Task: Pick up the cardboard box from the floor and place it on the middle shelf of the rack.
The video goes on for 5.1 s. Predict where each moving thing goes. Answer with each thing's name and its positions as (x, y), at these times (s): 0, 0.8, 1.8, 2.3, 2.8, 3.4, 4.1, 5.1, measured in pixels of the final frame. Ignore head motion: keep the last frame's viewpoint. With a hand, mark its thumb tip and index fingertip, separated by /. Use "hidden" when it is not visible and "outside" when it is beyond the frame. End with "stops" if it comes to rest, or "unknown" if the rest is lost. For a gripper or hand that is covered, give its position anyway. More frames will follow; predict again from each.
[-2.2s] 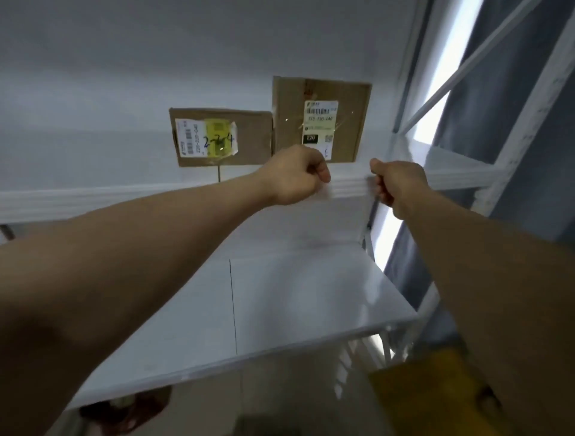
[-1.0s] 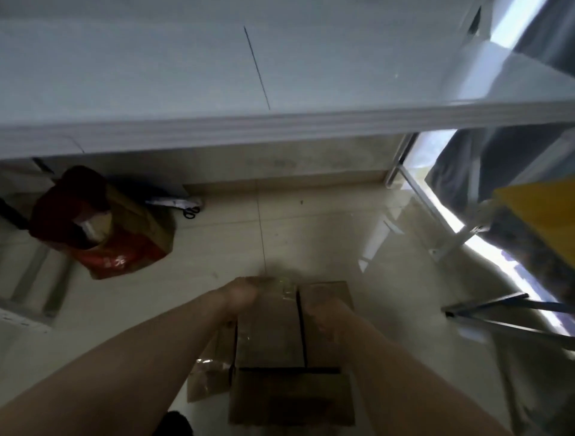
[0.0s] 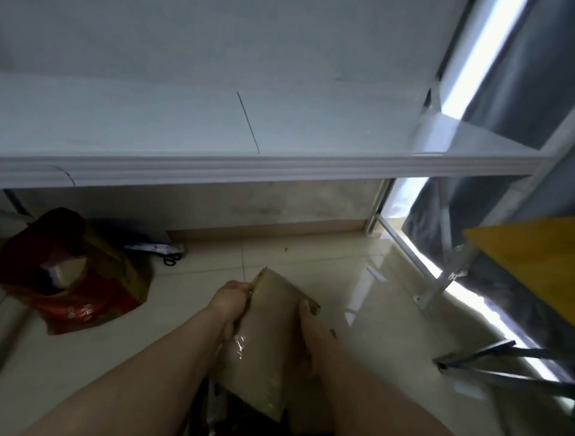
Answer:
large taped cardboard box labeled 2-2-1: (265, 342) (368, 232) outside hidden hidden hidden outside outside
left hand: (249, 292)/(255, 292) outside/(389, 14) unknown
right hand: (303, 294)/(309, 322) outside/(521, 39) unknown

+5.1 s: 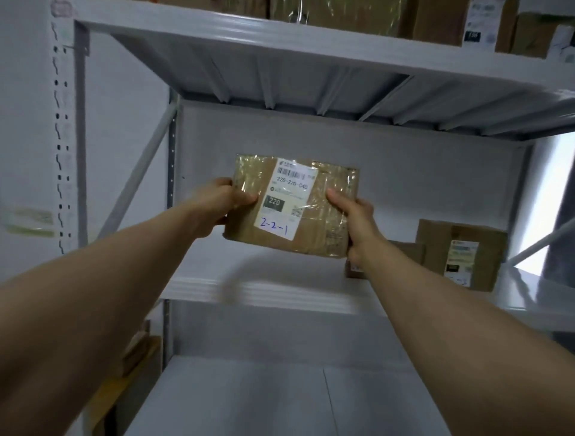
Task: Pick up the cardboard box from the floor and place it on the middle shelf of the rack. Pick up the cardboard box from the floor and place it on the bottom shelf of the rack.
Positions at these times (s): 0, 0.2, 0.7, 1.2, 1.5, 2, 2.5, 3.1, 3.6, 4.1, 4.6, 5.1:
large taped cardboard box labeled 2-2-1: (291, 206) (239, 211) (183, 228) (177, 235) (173, 234) (175, 232) (174, 232) (168, 237) stops
left hand: (254, 200)/(252, 191) (201, 203)/(199, 188) (133, 217)/(131, 186) (124, 219)/(127, 197) (134, 212)/(150, 192) (137, 216)/(151, 191) (158, 228)/(167, 188) (286, 302)/(267, 308) outside outside outside outside
right hand: (319, 194)/(335, 199) (262, 195)/(282, 201) (199, 213)/(204, 211) (191, 233)/(215, 223) (187, 229)/(206, 219) (190, 227)/(209, 218) (191, 236)/(216, 227) (294, 300)/(291, 310) outside outside outside outside

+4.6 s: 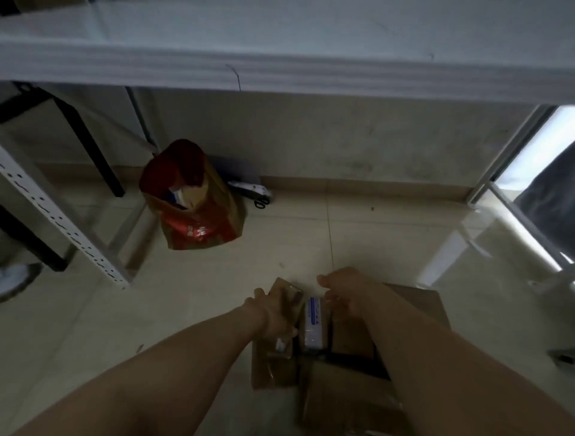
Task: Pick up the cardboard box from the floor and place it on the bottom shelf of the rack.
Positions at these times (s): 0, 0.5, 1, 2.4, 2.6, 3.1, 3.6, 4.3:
small upright cardboard box labeled 2-2-3: (286, 298) (299, 295) (294, 301) hidden hidden outside outside outside
left hand: (300, 339)/(282, 288) (299, 310)/(297, 301) (273, 314)/(285, 311) unknown
right hand: (318, 281)/(324, 288) (324, 283)/(325, 272) (282, 327)/(292, 303) unknown

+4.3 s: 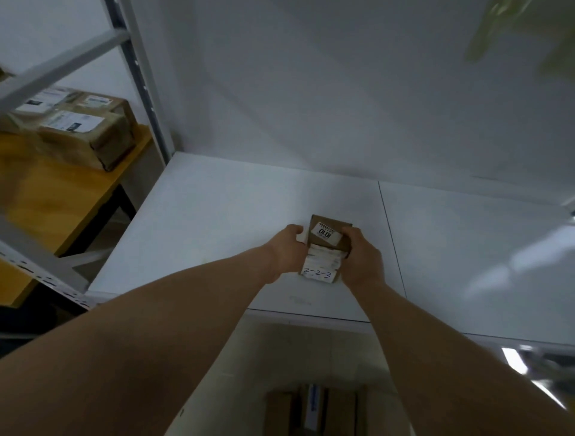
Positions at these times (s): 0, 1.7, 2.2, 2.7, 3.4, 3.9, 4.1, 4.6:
small cardboard box labeled 2-3-6: (279, 413) (279, 413) (285, 417) (293, 409) (310, 381) (320, 390) (318, 404) (314, 384)
left hand: (304, 249)/(299, 233) (304, 414)/(278, 391) (298, 406)/(276, 389) (304, 419)/(294, 413) (309, 398)/(324, 420) (307, 393)/(314, 386) (313, 420)/(313, 409) (301, 395)/(312, 406)
right hand: (346, 244)/(340, 230) (317, 410)/(315, 408) (322, 419)/(320, 414) (327, 414)/(327, 417) (326, 402)/(314, 394) (338, 391)/(328, 387) (330, 396)/(324, 397) (333, 396)/(321, 392)

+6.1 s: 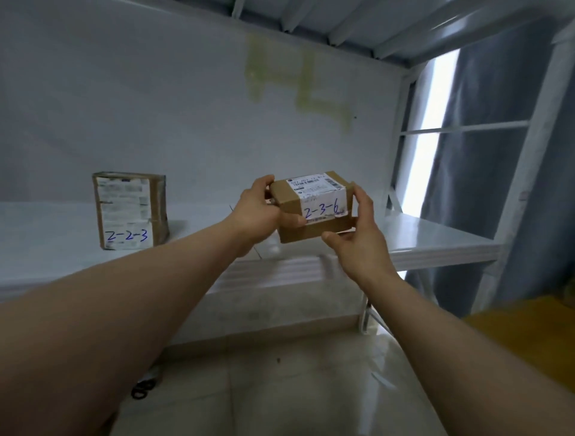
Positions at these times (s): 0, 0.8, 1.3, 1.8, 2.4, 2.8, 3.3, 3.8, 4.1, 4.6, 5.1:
small cardboard box labeled 2-3-6: (313, 206) (338, 224) (345, 221) stops
small cardboard box with blue-white tape labeled 2-3-3: outside outside outside outside outside outside outside outside outside outside (211, 424)
left hand: (303, 224)/(273, 178) (310, 226)/(309, 194) (285, 235)/(295, 209) (299, 371)/(314, 380) outside outside outside outside outside outside outside/(197, 400)
right hand: (324, 232)/(353, 182) (342, 231)/(337, 205) (346, 229)/(345, 207) (329, 308)/(331, 314) outside outside outside outside/(224, 427) outside outside (253, 418)/(223, 421)

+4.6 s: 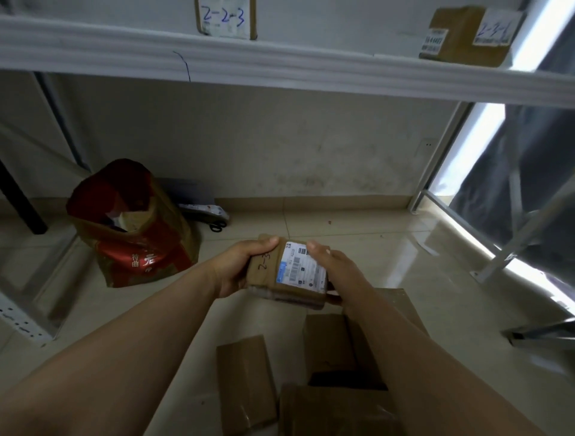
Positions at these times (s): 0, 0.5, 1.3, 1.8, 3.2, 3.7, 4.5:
small upright cardboard box labeled 2-2-3: (226, 18) (226, 18) (226, 18) (226, 18) outside hidden hidden
small cardboard box with blue-white tape labeled 2-3-3: (287, 272) (321, 200) outside outside outside outside hidden
left hand: (278, 242)/(287, 253) (324, 200)/(303, 188) outside outside outside unknown
right hand: (309, 241)/(306, 261) (358, 202)/(328, 205) outside outside outside unknown

